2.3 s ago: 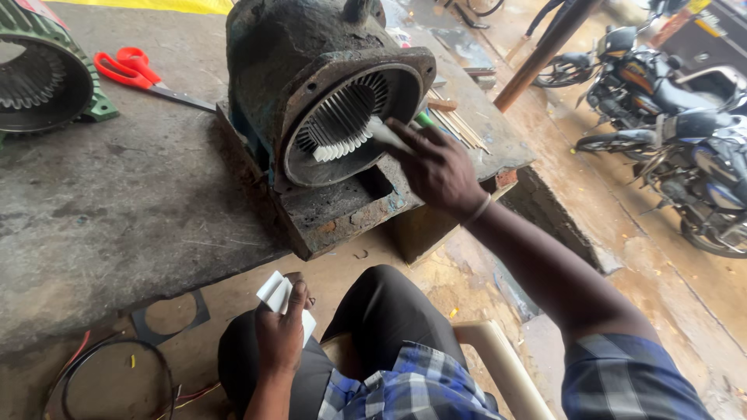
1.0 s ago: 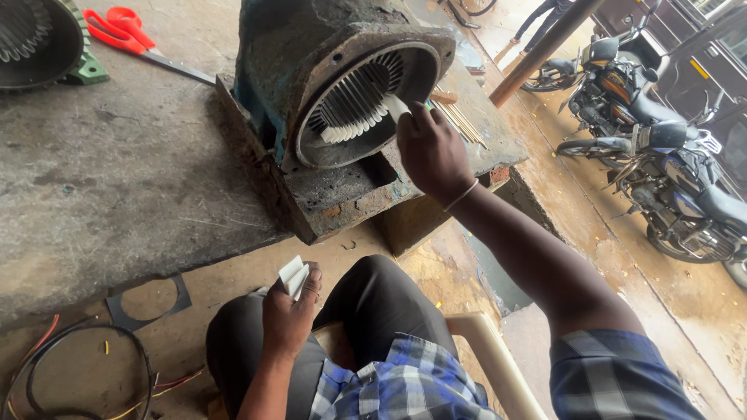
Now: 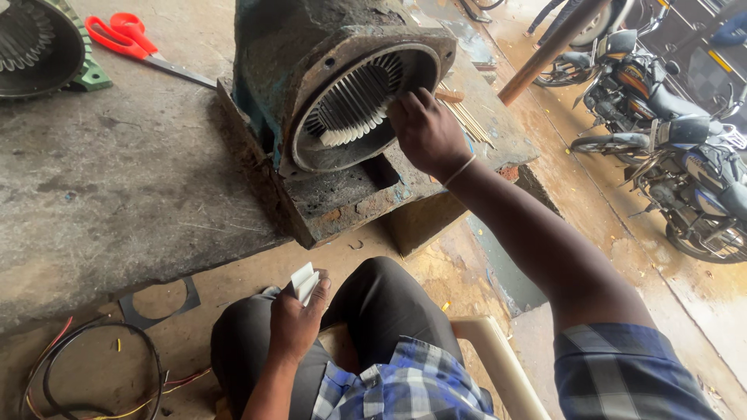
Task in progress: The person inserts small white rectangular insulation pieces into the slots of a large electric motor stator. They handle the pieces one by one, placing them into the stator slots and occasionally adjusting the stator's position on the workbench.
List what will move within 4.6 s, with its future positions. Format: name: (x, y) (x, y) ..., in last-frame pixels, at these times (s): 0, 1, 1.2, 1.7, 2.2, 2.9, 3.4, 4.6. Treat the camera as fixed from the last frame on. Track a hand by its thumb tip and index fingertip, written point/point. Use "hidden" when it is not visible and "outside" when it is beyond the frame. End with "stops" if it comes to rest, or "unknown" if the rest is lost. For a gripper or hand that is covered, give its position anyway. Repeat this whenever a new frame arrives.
stack of white insulation pieces: (305, 282) (310, 301) (317, 300) (314, 295) (313, 289) (319, 288) (313, 285) (310, 286)
white insulation piece: hidden hidden hidden (338, 301) (361, 295) (357, 289) stops
left hand: (326, 282)/(326, 278) (317, 293)/(321, 277) (324, 293)/(328, 272) (340, 292)/(335, 287) (337, 297)/(330, 290) (334, 294)/(325, 283) (332, 293)/(321, 284) (329, 292)/(323, 295)
right hand: (394, 116)/(395, 112) (400, 78)/(392, 86) (394, 80)/(389, 87) (351, 314)/(344, 285) (374, 293)/(363, 280) (374, 229)/(359, 195) (327, 97)/(328, 95) (350, 161)/(346, 146)

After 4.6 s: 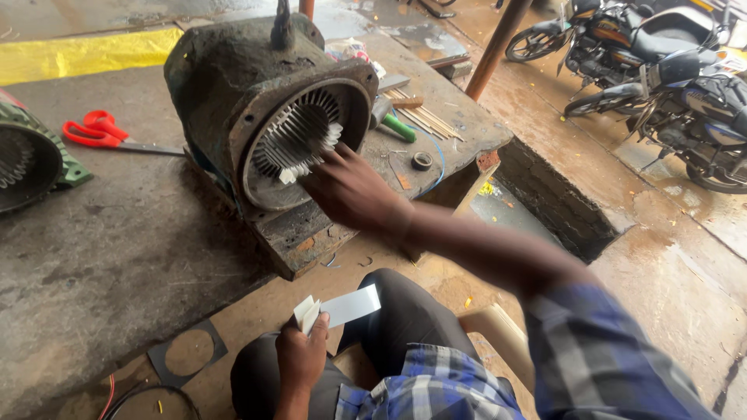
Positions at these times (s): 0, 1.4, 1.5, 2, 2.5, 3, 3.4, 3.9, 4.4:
stack of white insulation pieces: (307, 314) (311, 329) (306, 330) (299, 330) (304, 330) stops
white insulation piece: (350, 306) (363, 267) (370, 199) (340, 123) (335, 125) (340, 128) (337, 126) stops
left hand: (325, 316)/(322, 320) (329, 314)/(332, 302) (310, 310)/(320, 301) (287, 306)/(301, 298) (295, 306)/(309, 299) (295, 306)/(309, 300) (296, 304)/(310, 298) (300, 304)/(315, 301) (306, 307)/(314, 299)
right hand: (306, 193)/(299, 181) (364, 280)/(360, 252) (370, 213)/(373, 188) (345, 132)/(345, 128) (346, 148)/(332, 122) (355, 152)/(356, 146) (342, 147)/(347, 142) (340, 138)/(345, 134) (330, 114)/(333, 116)

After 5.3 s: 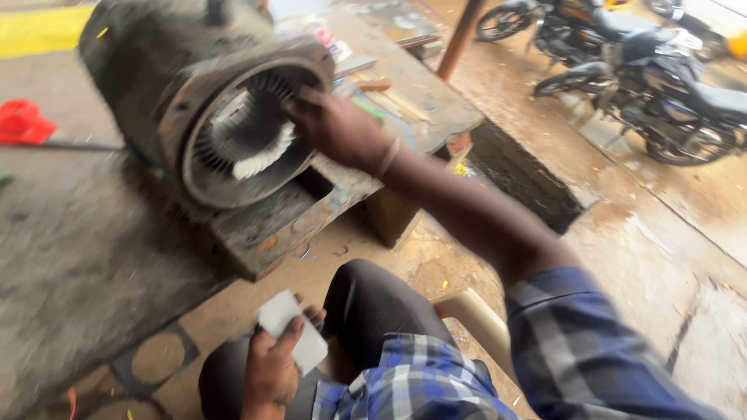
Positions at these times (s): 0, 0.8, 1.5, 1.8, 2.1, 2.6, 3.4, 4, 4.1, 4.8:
stack of white insulation pieces: (292, 330) (294, 326) (301, 326) (295, 326) (283, 324) (258, 329) (247, 338) (255, 336) stops
white insulation piece: hidden (310, 338) (351, 335) (324, 324) (317, 314) (316, 313) (251, 172) (241, 176) (238, 172) (248, 167)
left hand: (298, 321)/(300, 302) (323, 323)/(317, 318) (326, 328)/(323, 312) (322, 322)/(319, 323) (316, 322)/(308, 321) (288, 318)/(287, 317) (244, 315)/(255, 313) (253, 312)/(263, 309) stops
right hand: (302, 132)/(289, 108) (314, 316)/(319, 313) (341, 318)/(352, 310) (332, 331)/(332, 327) (332, 326)/(334, 318) (325, 336)/(309, 316) (256, 201)/(249, 173) (247, 193)/(235, 168) (243, 185)/(237, 159) (247, 184)/(261, 189)

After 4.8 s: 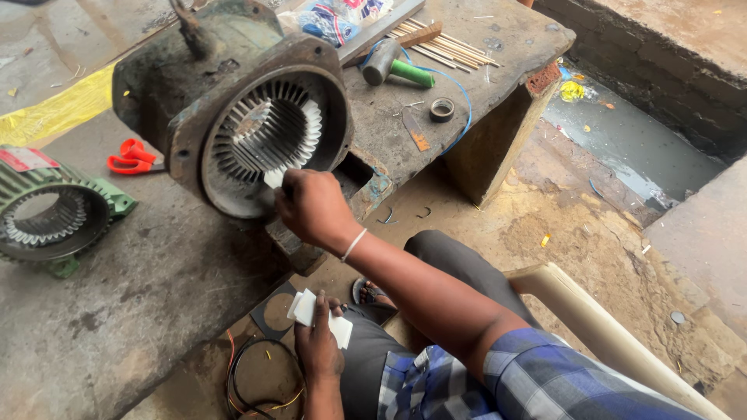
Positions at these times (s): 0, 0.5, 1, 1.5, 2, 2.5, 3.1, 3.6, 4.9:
stack of white insulation pieces: (320, 318) (324, 318) (324, 318) (326, 318) (338, 318) (345, 315) (354, 317) (361, 329) (336, 308)
white insulation piece: hidden hidden hidden hidden hidden hidden (354, 309) (374, 286) (379, 300)
left hand: (318, 299)/(328, 295) (324, 298)/(333, 295) (326, 300)/(336, 299) (328, 297)/(341, 302) (336, 307)/(336, 292) (357, 307)/(358, 289) (377, 308)/(372, 297) (346, 300)/(361, 291) (362, 306)/(361, 294)
right hand: (277, 194)/(291, 196) (273, 191)/(287, 191) (278, 193)/(281, 174) (279, 186)/(285, 154) (276, 187)/(284, 148) (355, 285)/(356, 261) (362, 298)/(367, 295) (380, 259)/(380, 264) (390, 325)/(366, 287)

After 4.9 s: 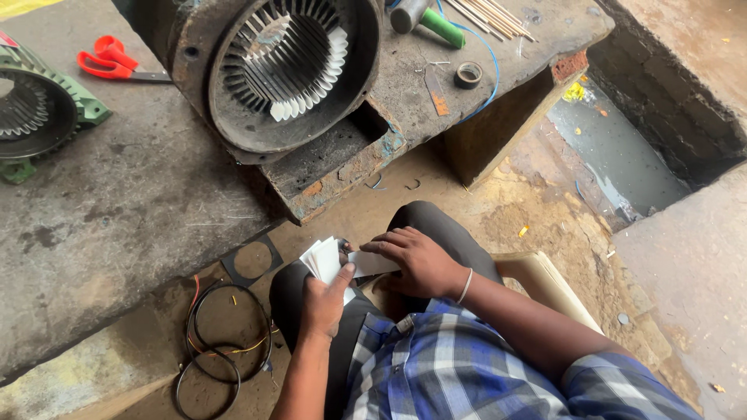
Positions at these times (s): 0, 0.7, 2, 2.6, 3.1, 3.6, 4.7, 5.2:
stack of white insulation pieces: (324, 264) (307, 264) (303, 266) (308, 266) stops
white insulation piece: (373, 262) (359, 271) (280, 121) (276, 128) (276, 123) (269, 124) (275, 108) (276, 107)
left hand: (352, 266)/(351, 253) (339, 266)/(335, 254) (297, 247)/(313, 245) (302, 246)/(317, 245) (306, 247)/(321, 244) stops
right hand: (380, 289)/(363, 247) (365, 297)/(350, 281) (286, 149)/(279, 117) (287, 149)/(278, 118) (286, 147)/(274, 119) (278, 148)/(271, 117) (275, 114)/(287, 123) (267, 123)/(289, 128)

